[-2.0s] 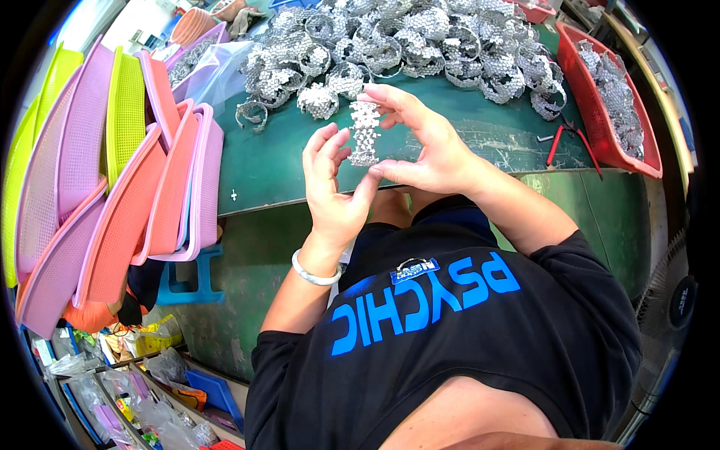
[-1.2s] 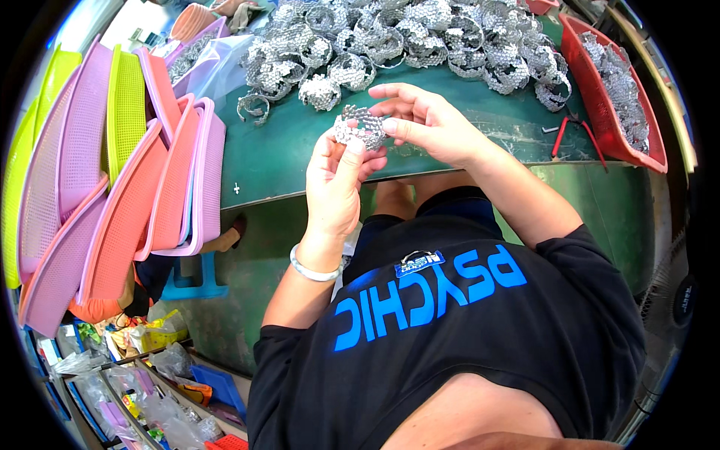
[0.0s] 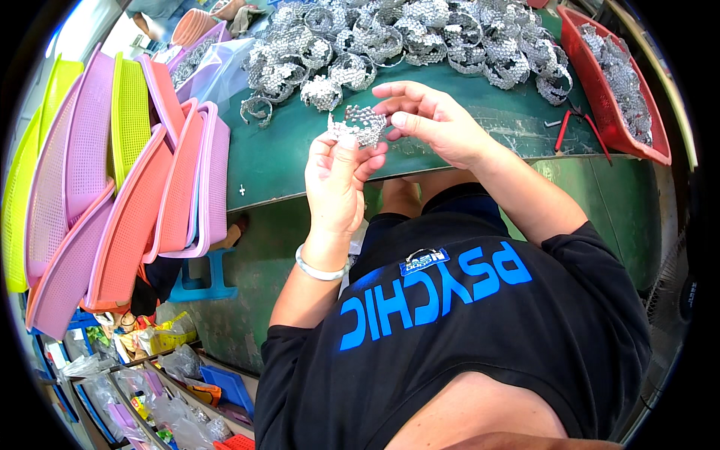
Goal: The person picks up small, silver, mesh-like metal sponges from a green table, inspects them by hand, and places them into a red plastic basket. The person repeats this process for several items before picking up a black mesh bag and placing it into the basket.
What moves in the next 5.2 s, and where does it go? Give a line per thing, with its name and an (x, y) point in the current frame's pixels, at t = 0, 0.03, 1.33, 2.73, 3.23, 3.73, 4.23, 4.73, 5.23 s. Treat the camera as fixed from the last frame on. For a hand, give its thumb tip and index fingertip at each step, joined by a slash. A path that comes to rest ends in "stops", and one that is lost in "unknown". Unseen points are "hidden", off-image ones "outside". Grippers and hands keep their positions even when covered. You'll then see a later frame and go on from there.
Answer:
silver mesh metal cuff: (359, 126) (358, 126) (341, 127) (368, 129) (370, 115) (359, 114) (353, 114) (349, 119) (351, 126)
left hand: (346, 136)/(346, 129) (344, 135)/(344, 128) (321, 142)/(345, 122) (320, 122)/(361, 126) (364, 139)/(338, 118) (336, 137)/(330, 129) (331, 139)/(330, 128) (337, 138)/(342, 125) (322, 144)/(360, 132)
right hand: (394, 118)/(375, 93) (394, 119)/(375, 93) (400, 160)/(370, 123) (383, 134)/(362, 94) (381, 132)/(379, 85) (389, 136)/(379, 96) (390, 157)/(378, 120) (383, 181)/(366, 166) (378, 202)/(356, 195)

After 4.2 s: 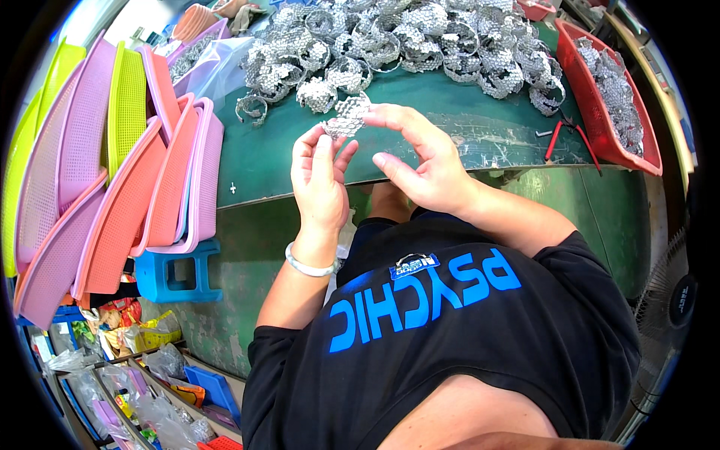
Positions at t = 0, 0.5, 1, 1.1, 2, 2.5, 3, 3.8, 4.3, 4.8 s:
silver mesh metal cuff: (348, 116) (344, 121) (345, 128) (345, 130) (310, 147) (323, 148) (325, 145) (327, 142) (353, 140) (354, 140)
left hand: (325, 139)/(324, 129) (331, 138)/(337, 126) (315, 144)/(353, 134) (313, 142)/(354, 132) (274, 144)/(339, 125) (281, 160)/(332, 111) (284, 160)/(337, 112) (319, 156)/(325, 110) (377, 164)/(327, 105) (372, 169)/(317, 104)
right hand: (382, 159)/(373, 122) (374, 183)/(359, 167) (368, 203)/(348, 195) (367, 208)/(346, 200) (371, 208)/(358, 201) (378, 192)/(362, 181) (378, 191)/(363, 178) (380, 183)/(367, 165) (381, 155)/(373, 112) (380, 158)/(369, 117)

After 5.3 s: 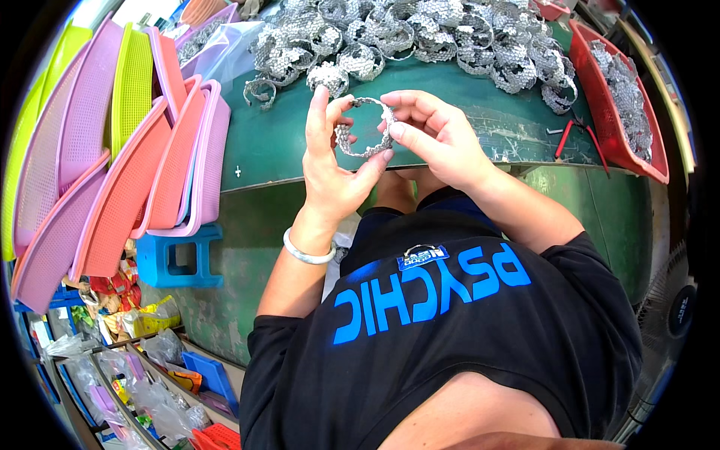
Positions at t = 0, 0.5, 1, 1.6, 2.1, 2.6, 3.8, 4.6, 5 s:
silver mesh metal cuff: (364, 127) (360, 134) (288, 226) hidden hidden hidden hidden hidden hidden
silver mesh metal cuff: (361, 62) (361, 62) (361, 62) (361, 62) (361, 62) (360, 55) (357, 40) (358, 40) (355, 51)
left hand: (386, 154)/(322, 90) (387, 156)/(321, 93) (301, 227)/(284, 216) (324, 244)/(307, 228) (352, 226)/(341, 198) (353, 220)/(348, 190) (357, 221)/(351, 192) (356, 219)/(351, 191) (355, 213)/(351, 185)
right hand: (394, 128)/(381, 103) (393, 123)/(377, 114) (402, 122)/(388, 112) (386, 98)/(377, 85) (362, 73)/(346, 49) (367, 54)/(354, 36) (348, 23)/(346, 19) (357, 5)/(351, 4) (348, 31)/(343, 28)

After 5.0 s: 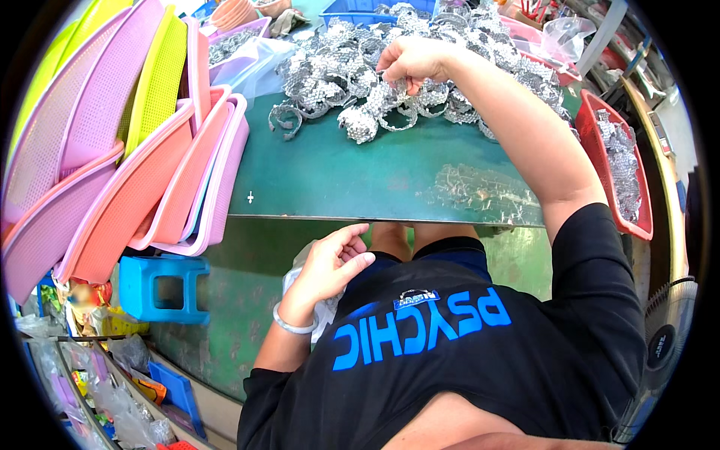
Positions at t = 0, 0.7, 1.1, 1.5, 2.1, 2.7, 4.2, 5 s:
silver mesh metal cuff: (389, 98) (391, 95) (393, 96) (395, 93) (395, 104) (401, 144) (415, 167) (430, 174)
right hand: (387, 77)/(381, 72) (390, 79)/(381, 70) (398, 86)/(381, 70) (404, 77)/(396, 63) (392, 104)/(385, 83) (414, 156)/(402, 104) (424, 175)/(423, 132) (413, 188)/(424, 136)

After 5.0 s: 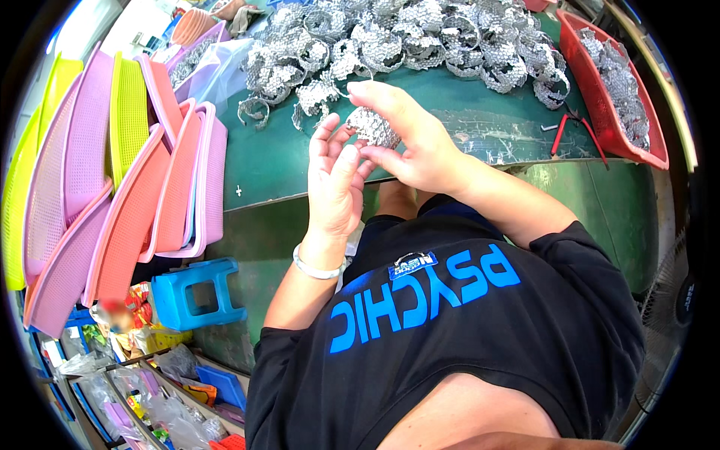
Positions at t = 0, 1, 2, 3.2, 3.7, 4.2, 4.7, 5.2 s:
left hand: (349, 147)/(337, 120) (381, 164)/(316, 104) (376, 149)/(335, 110) (395, 161)/(336, 92) (390, 155)/(336, 89) (386, 157)/(331, 93) (374, 148)/(323, 95) (375, 144)/(326, 97)
right hand: (371, 145)/(356, 92) (380, 129)/(364, 100) (385, 150)/(373, 76) (398, 148)/(385, 74) (398, 149)/(388, 73) (392, 152)/(386, 77) (391, 135)/(386, 75) (392, 131)/(379, 85)

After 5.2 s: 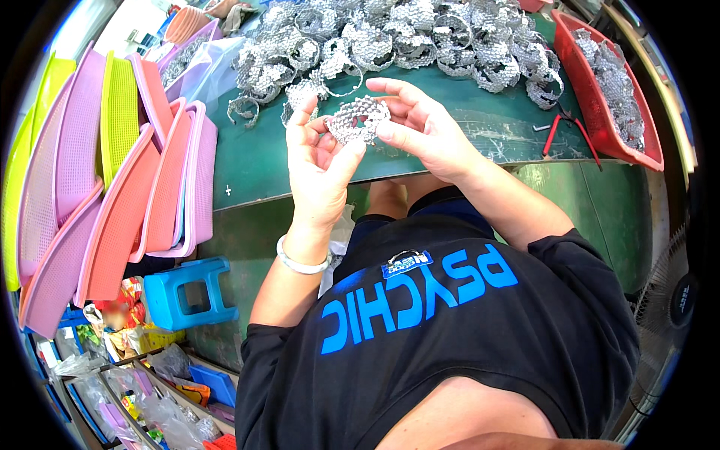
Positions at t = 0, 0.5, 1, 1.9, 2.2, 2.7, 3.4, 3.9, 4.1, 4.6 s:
silver mesh metal cuff: (358, 120) (349, 124) (356, 128) (352, 132) (349, 131) (354, 130) (358, 127) (354, 131) stops
left hand: (362, 145)/(314, 97) (368, 145)/(299, 104) (369, 152)/(315, 109) (360, 151)/(311, 108) (370, 153)/(302, 108) (370, 157)/(312, 112) (369, 159)/(305, 105) (366, 164)/(308, 99) (361, 159)/(305, 101) (366, 153)/(304, 105)
right hand: (378, 132)/(367, 84) (370, 148)/(376, 90) (363, 149)/(371, 89) (374, 149)/(366, 87) (375, 147)/(365, 86) (366, 152)/(358, 90) (372, 131)/(357, 92) (371, 144)/(361, 87) (372, 134)/(368, 81) (377, 121)/(366, 90)

